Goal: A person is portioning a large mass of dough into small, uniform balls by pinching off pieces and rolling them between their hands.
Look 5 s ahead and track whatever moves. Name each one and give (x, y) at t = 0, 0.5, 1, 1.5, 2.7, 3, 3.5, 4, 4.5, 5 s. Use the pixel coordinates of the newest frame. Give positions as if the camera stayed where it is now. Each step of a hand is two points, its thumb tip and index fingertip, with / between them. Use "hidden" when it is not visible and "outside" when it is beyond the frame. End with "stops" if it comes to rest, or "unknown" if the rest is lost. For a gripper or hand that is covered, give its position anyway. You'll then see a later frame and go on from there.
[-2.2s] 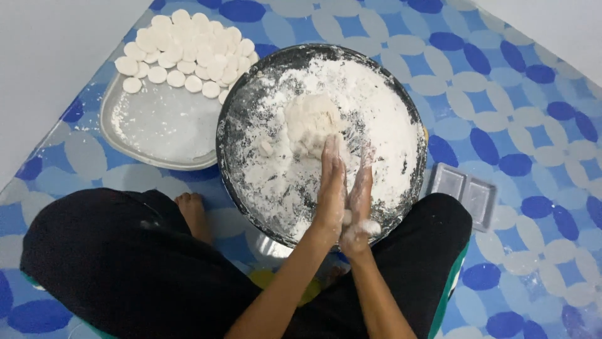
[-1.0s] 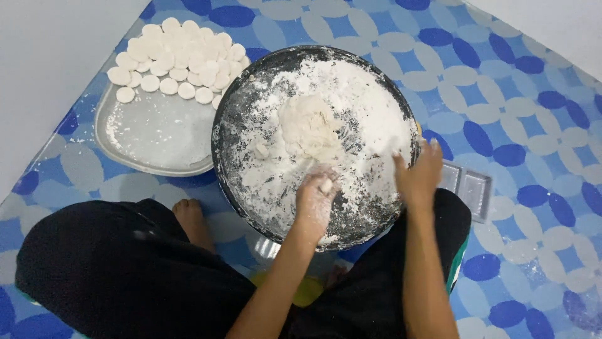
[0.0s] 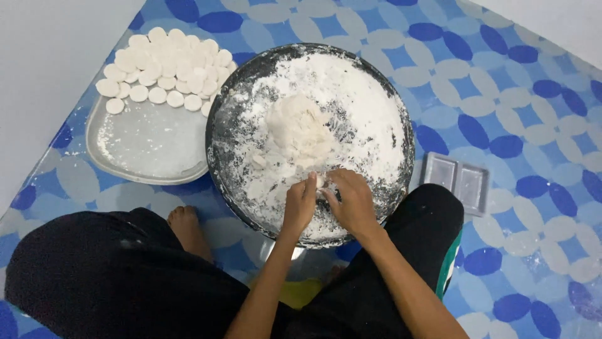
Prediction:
small piece of white dough: (320, 182) (352, 172) hidden hidden hidden hidden (342, 153) (344, 153) hidden hidden
left hand: (312, 171)/(315, 200) (278, 165)/(277, 156) (227, 174)/(198, 158) (223, 177)/(203, 153) stops
right hand: (323, 192)/(328, 175) (349, 177)/(350, 166) (325, 177)/(342, 156) (310, 191)/(335, 168) (310, 174)/(344, 151) (308, 188)/(331, 157) (329, 171)/(344, 144) (356, 151)/(352, 151) (325, 172)/(340, 152) (322, 163)/(339, 139)

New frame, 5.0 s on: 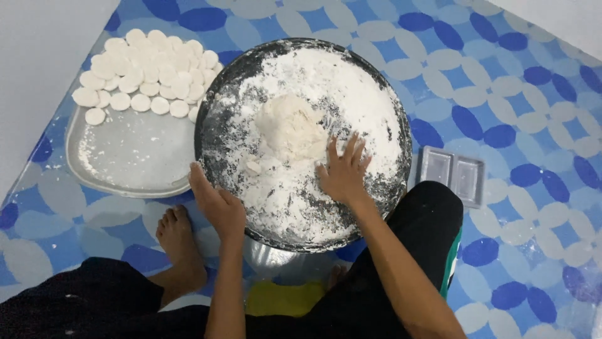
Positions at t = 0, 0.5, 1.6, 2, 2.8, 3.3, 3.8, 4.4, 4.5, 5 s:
small piece of white dough: hidden hidden hidden (337, 176) hidden hidden (331, 148) (330, 150) (330, 150) (342, 183)
right hand: (318, 164)/(334, 138) (317, 159)/(341, 139) (306, 178)/(334, 152) (297, 219)/(326, 183) (296, 185)/(324, 152) (311, 165)/(335, 137) (318, 154)/(340, 128) (316, 171)/(344, 143) (318, 156)/(346, 133) (356, 202)/(375, 173)

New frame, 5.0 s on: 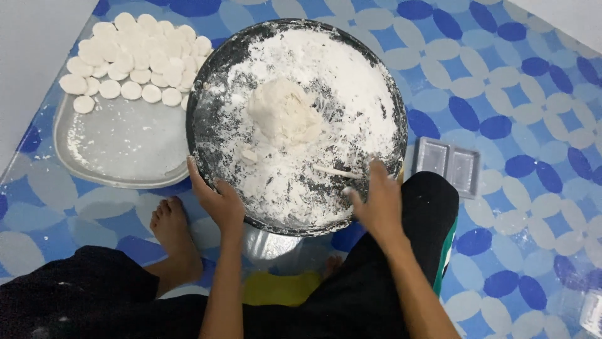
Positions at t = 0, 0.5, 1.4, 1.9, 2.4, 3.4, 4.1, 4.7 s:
small piece of white dough: (338, 172) (340, 167) (336, 167) (344, 157) hidden hidden hidden hidden
right hand: (352, 191)/(371, 162) (363, 171)/(362, 162) (330, 179)/(336, 155) (341, 158)/(341, 148) (338, 138)/(351, 109) (313, 146)/(344, 120) (308, 156)/(334, 132) (310, 163)/(340, 138)

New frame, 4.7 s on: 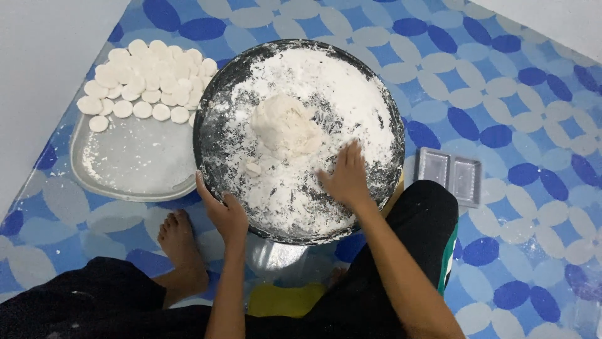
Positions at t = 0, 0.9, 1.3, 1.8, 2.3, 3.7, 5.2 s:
right hand: (316, 168)/(345, 143) (302, 184)/(325, 152) (302, 176)/(330, 143) (305, 183)/(333, 152) (315, 181)/(337, 148) (315, 193)/(336, 159) (362, 173)/(367, 160)

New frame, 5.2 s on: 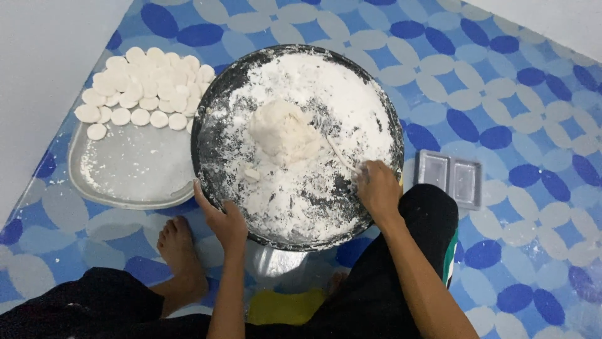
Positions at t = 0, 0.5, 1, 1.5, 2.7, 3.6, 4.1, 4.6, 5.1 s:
small piece of white dough: (342, 157) (358, 167) (343, 160) (328, 153) (318, 148) (344, 178) (345, 171) (341, 173) (332, 177)
left hand: (225, 202)/(194, 181) (223, 201)/(197, 179) (219, 200)/(189, 177) (218, 200)/(190, 176) (217, 195)/(187, 171) (328, 192)/(337, 168) (339, 171)/(336, 166) (333, 170)/(330, 170) (321, 160)/(328, 192)
right hand: (359, 177)/(364, 163) (371, 165)/(371, 158) (324, 175)/(344, 153) (324, 150)/(354, 128) (312, 146)/(339, 125) (353, 185)/(357, 176) (351, 170)/(351, 174) (349, 175)/(353, 169) (332, 181)/(336, 162)

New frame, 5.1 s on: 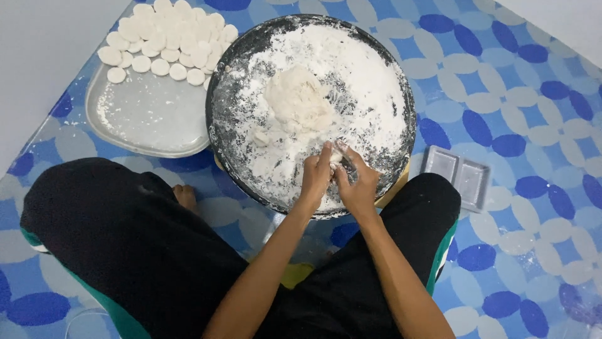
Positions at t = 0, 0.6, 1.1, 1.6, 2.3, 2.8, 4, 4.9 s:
small piece of white dough: (336, 158) (343, 151) (335, 158) (339, 153) (340, 163) (340, 166) (348, 165) (328, 171)
left hand: (327, 140)/(330, 173) (340, 153)/(344, 147) (329, 141)/(336, 170) (346, 152)/(339, 157) (348, 152)/(347, 165) (349, 161)/(328, 182) (347, 165)/(348, 162) (328, 138)/(323, 123)
right hand: (336, 162)/(342, 144) (343, 166)/(372, 131) (338, 165)/(339, 148) (337, 163)/(338, 142) (331, 165)/(337, 151) (329, 162)/(328, 147) (340, 163)/(339, 143) (325, 174)/(322, 163)

